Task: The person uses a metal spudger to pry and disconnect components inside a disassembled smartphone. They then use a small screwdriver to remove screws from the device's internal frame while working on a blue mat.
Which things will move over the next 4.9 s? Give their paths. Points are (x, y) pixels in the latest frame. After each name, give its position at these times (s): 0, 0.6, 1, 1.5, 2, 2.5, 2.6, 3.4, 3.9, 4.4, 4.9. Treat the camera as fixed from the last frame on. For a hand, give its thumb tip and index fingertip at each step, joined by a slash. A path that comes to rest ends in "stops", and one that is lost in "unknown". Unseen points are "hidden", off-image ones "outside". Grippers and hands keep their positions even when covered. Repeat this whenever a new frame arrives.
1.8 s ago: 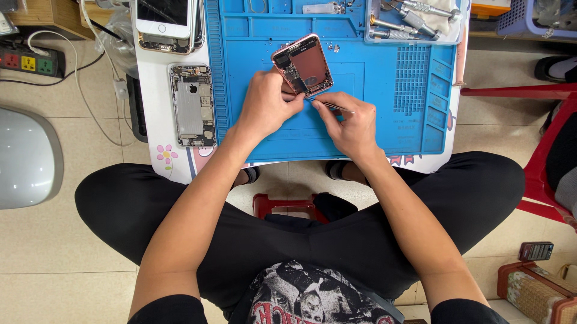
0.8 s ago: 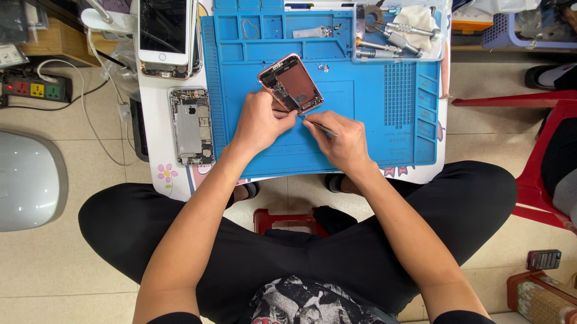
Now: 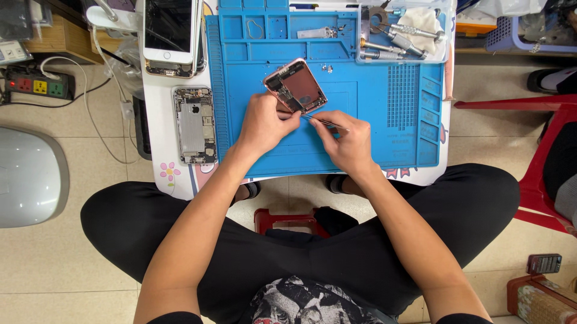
rose gold opened phone housing: (296, 87) (296, 98) (297, 100) (296, 99) (296, 99) (296, 99) (296, 98) (298, 90) (302, 96) stops
metal tweezer-like spudger: (327, 123) (329, 123) (328, 123) (329, 124) (330, 124) (329, 124) (329, 123) (387, 120) (380, 120) (372, 120) (359, 120)
left hand: (305, 109)/(294, 106) (306, 106)/(299, 114) (307, 108)/(301, 117) (303, 108)/(296, 116) (304, 107)/(297, 114) (303, 108)/(296, 116) (302, 108)/(296, 115) (298, 109)/(293, 107) (298, 114)/(300, 99) (302, 99)/(301, 76) (298, 93)/(299, 79)
right hand: (314, 119)/(311, 119) (313, 120)/(310, 119) (313, 121)/(311, 120) (312, 121)/(309, 120) (313, 119)/(311, 120) (313, 120)/(312, 120) (313, 120)/(312, 121) (397, 116)/(384, 106) (323, 85)/(317, 75) (324, 82)/(321, 80) (412, 47)/(414, 40)

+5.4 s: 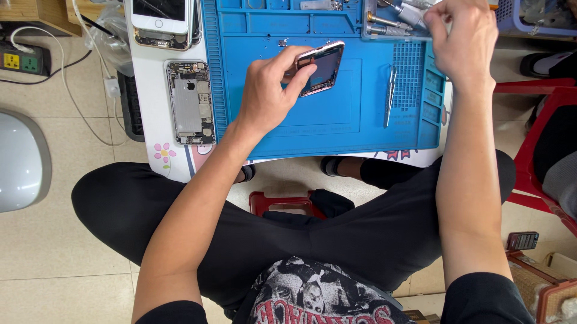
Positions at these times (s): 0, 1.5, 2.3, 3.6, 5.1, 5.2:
grey-handled precision screwdriver: (413, 15) (361, 88) (337, 85) stops
left hand: (312, 68)/(313, 52) (313, 72)/(318, 60) (312, 71)/(316, 63) (313, 72)/(316, 67) (314, 72)/(319, 63) (314, 71)/(320, 61)
right hand: (432, 14)/(433, 19) (353, 91)/(359, 91) (326, 84)/(328, 81) (323, 87)/(324, 83) stops

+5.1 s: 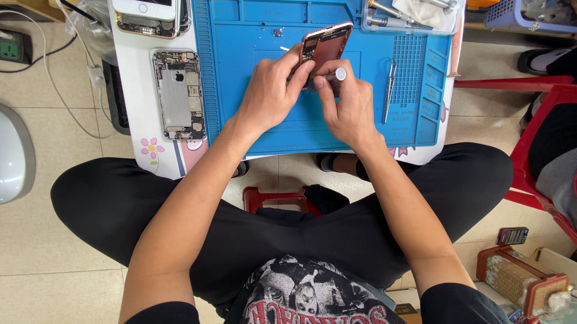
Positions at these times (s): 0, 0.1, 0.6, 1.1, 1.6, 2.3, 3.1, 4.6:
rose gold opened phone housing: (325, 53) (325, 52) (325, 53) (325, 53) (324, 52) (323, 52) (324, 53) (314, 60)
left hand: (311, 63)/(316, 54) (311, 62)/(318, 52) (310, 64)/(315, 55) (310, 64)/(316, 53) (310, 64)/(314, 55) (310, 64)/(312, 58) (310, 63)/(314, 55) (299, 88)/(306, 75)

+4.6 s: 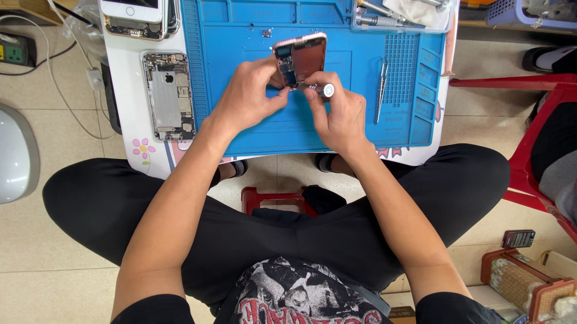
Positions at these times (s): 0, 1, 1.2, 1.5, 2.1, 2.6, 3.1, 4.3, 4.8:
rose gold opened phone housing: (301, 61) (301, 59) (303, 60) (303, 61) (307, 58) (313, 58) (317, 72) (297, 54) (301, 56)
grey-handled precision screwdriver: (320, 89) (316, 88) (316, 88) (315, 89) (315, 89) (312, 91) (314, 90) (304, 90) (408, 57)
left hand: (286, 89)/(293, 76) (286, 88)/(286, 78) (285, 89)/(291, 68) (285, 87)/(294, 64) (285, 88)/(292, 65) (287, 87)/(291, 72) (279, 90)/(297, 76) (281, 84)/(270, 83) (281, 82)/(274, 81)
right hand: (310, 89)/(311, 85) (309, 88)/(310, 84) (308, 88)/(308, 84) (308, 89)/(308, 85) (307, 89)/(308, 86) (303, 89)/(303, 87) (299, 92)/(307, 86) (294, 92)/(300, 87) (400, 48)/(403, 43)

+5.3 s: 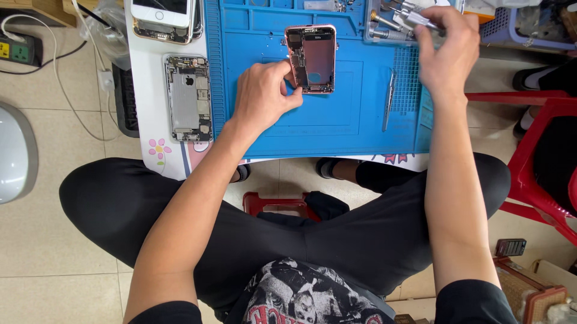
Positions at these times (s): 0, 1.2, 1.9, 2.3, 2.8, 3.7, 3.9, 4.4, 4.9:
metal tweezer-like spudger: (389, 100) (383, 96) (339, 97) (334, 96) (332, 96) (332, 104) stops
right hand: (420, 28)/(423, 15) (372, 83)/(369, 80) (321, 94)/(318, 102) (318, 93)/(317, 99) (317, 93)/(316, 95) (317, 100)/(314, 95) stops

